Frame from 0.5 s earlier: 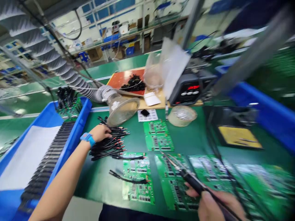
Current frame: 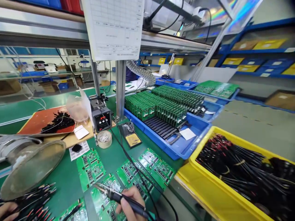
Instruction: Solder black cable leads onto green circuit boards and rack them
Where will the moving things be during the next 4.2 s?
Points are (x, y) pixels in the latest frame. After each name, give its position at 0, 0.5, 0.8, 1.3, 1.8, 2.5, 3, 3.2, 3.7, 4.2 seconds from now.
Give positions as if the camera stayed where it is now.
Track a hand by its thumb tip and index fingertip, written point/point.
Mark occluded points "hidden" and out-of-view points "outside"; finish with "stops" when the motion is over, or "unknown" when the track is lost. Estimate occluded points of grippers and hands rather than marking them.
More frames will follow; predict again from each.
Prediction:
soldering iron: (121, 199) (112, 197) (107, 196) (102, 193) (100, 210) outside outside outside outside hidden
black cable lead: hidden hidden (78, 217) outside outside outside outside stops

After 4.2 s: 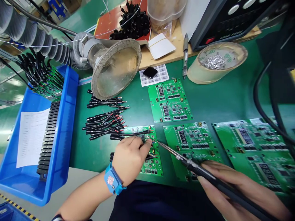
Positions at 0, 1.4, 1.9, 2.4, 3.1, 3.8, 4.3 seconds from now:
soldering iron: hidden (215, 172) (213, 170) (212, 171) (208, 171) (211, 168) (223, 167)
left hand: (145, 147)/(151, 141) (146, 147)/(148, 141) (141, 144)/(147, 134) (149, 144)/(153, 139) stops

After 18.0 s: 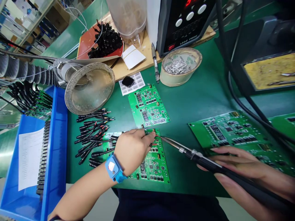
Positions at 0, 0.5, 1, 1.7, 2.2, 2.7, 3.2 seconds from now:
soldering iron: hidden (211, 167) (218, 166) (212, 163) (210, 164) (212, 164) (218, 166)

